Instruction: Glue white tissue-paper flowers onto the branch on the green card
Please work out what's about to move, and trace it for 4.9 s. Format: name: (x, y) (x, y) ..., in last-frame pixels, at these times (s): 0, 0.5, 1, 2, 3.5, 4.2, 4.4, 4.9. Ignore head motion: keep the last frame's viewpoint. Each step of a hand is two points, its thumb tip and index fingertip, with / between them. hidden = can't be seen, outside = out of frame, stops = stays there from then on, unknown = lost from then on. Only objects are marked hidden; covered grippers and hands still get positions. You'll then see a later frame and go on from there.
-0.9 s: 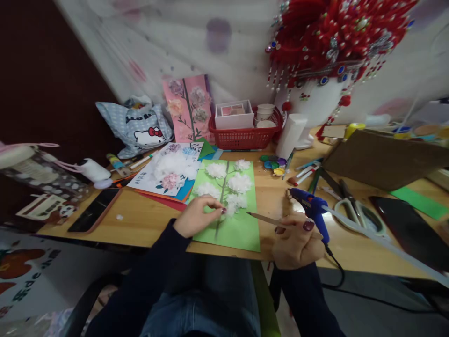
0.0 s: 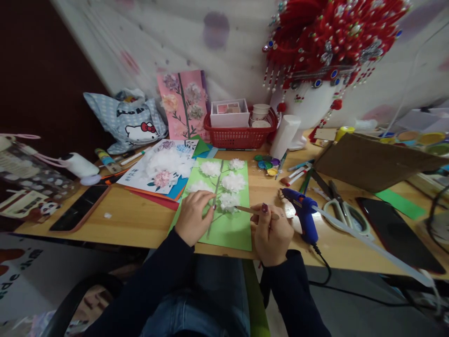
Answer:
thin pointed wooden stick: (251, 211) (247, 209) (250, 206) (251, 209) (256, 211) (259, 215) (255, 214) (250, 209)
left hand: (210, 205)/(216, 196) (201, 208)/(207, 193) (202, 208)/(207, 194) (202, 208)/(206, 194) (172, 182)/(174, 183) (230, 205)/(231, 207) (229, 201)/(231, 204) (207, 207)/(210, 193)
right hand: (264, 208)/(252, 211) (251, 209)/(242, 211) (262, 202)/(251, 204) (262, 205)/(252, 207) (276, 210)/(258, 209) (276, 211)/(259, 211) (269, 211)/(254, 213) (258, 208)/(247, 209)

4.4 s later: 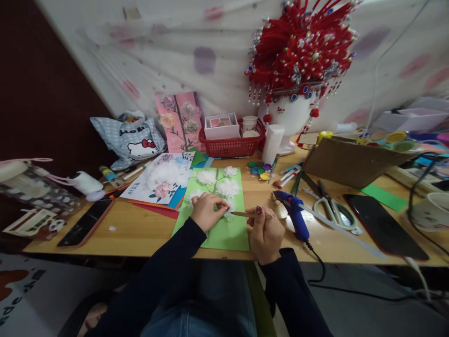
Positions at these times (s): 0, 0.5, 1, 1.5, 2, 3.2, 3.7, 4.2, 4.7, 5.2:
thin pointed wooden stick: (248, 215) (243, 211) (238, 212) (245, 215) (240, 214) (248, 215) (250, 213) (248, 214) (251, 215) (244, 220)
small white tissue piece: hidden hidden hidden hidden hidden hidden hidden (172, 173) (202, 185) (222, 217)
left hand: (225, 207)/(228, 209) (206, 214)/(208, 200) (206, 215)/(207, 200) (206, 215)/(206, 202) (207, 216)/(207, 202) (176, 198)/(181, 195) (162, 177)/(167, 171) (167, 168)/(169, 170) (197, 183)/(197, 183) (220, 212)/(222, 213)
right hand: (259, 211)/(248, 215) (249, 209)/(241, 211) (240, 211)/(234, 214) (257, 213)/(246, 214) (246, 211)/(239, 214) (264, 212)/(251, 213) (266, 212)/(253, 212) (265, 212)/(251, 212) (272, 217)/(255, 217) (258, 215)/(246, 220)

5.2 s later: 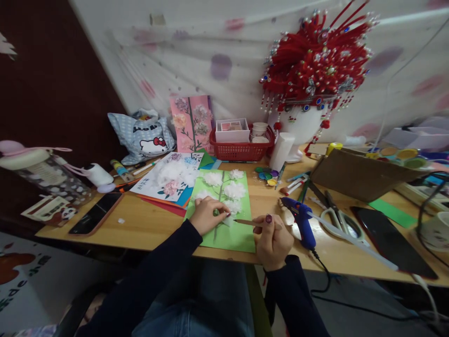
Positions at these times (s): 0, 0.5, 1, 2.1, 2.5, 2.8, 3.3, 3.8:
thin pointed wooden stick: (253, 223) (244, 219) (237, 221) (252, 221) (254, 215) (260, 209) (273, 230) (250, 223)
small white tissue piece: hidden hidden hidden hidden hidden (152, 189) (229, 223) (229, 214)
left hand: (227, 214)/(229, 215) (212, 208)/(218, 204) (210, 218)/(216, 213) (160, 192)/(161, 180) (144, 187)/(143, 174) (147, 189)/(155, 186) (225, 220)/(228, 220) (224, 214)/(229, 210)
right hand: (268, 219)/(254, 223) (254, 215)/(246, 219) (241, 220)/(236, 223) (270, 214)/(257, 220) (270, 213)/(258, 212) (263, 211)/(260, 211) (276, 225)/(263, 224) (245, 218)/(240, 221)

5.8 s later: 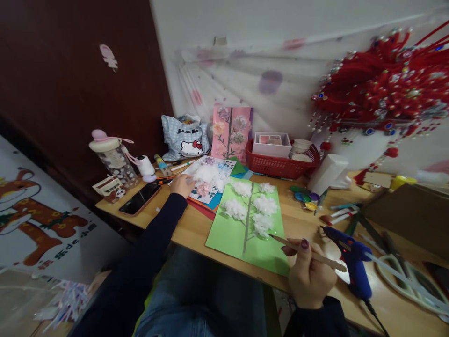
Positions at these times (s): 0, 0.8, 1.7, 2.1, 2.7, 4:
thin pointed wooden stick: (305, 251) (304, 252) (281, 243) (273, 240) (292, 241) (293, 244)
left hand: (192, 181)/(192, 179) (253, 238)/(252, 238) (245, 232)/(250, 220) (245, 232)/(251, 224) (245, 233)/(249, 233) (187, 189)/(189, 191)
right hand: (302, 242)/(289, 241) (305, 244)/(288, 244) (275, 238)/(268, 238) (269, 237)/(265, 237) (299, 238)/(283, 238) (298, 238)/(282, 239)

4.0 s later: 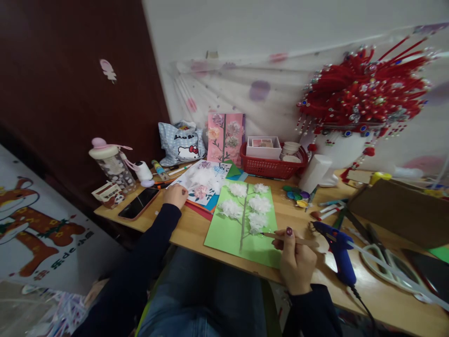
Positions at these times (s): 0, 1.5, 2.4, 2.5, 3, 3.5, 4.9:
thin pointed wooden stick: (284, 238) (296, 242) (286, 239) (285, 238) (280, 235) (273, 234) (313, 259)
small white tissue piece: hidden (187, 203) (256, 234) (256, 233) hidden hidden hidden
left hand: (185, 192)/(187, 194) (190, 204)/(184, 206) (254, 234)/(254, 237) (251, 233)/(254, 234) (233, 230)/(239, 224) (234, 232)/(240, 227) (226, 246)/(237, 254)
right hand: (288, 231)/(275, 234) (300, 233)/(283, 235) (289, 231)/(276, 235) (286, 230)/(275, 234) (278, 229)/(270, 231) (269, 230)/(263, 232) (318, 250)/(298, 248)

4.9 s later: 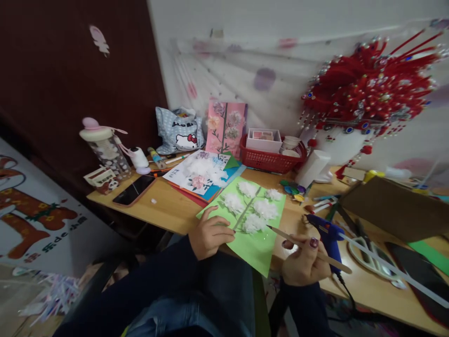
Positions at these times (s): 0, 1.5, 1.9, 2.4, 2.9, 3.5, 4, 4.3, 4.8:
thin pointed wooden stick: (307, 248) (299, 240) (299, 241) (290, 239) (268, 238) (262, 237) (261, 233) (271, 241) (274, 241)
small white tissue piece: hidden hidden (182, 187) (242, 238) (243, 229) hidden hidden hidden hidden
left hand: (223, 235)/(233, 242) (182, 187)/(178, 191) (182, 185)/(178, 186) (236, 235)/(236, 233) (235, 227)/(240, 224) (221, 223)/(226, 216) (221, 223)/(226, 216) (221, 224)/(227, 217) (182, 185)/(179, 190)
right hand: (313, 240)/(293, 238) (301, 231)/(283, 233) (300, 231)/(283, 233) (290, 231)/(273, 235) (264, 231)/(257, 233) (257, 233)/(251, 234) (257, 231)/(250, 231) (268, 234)/(259, 235) (270, 232)/(260, 234)

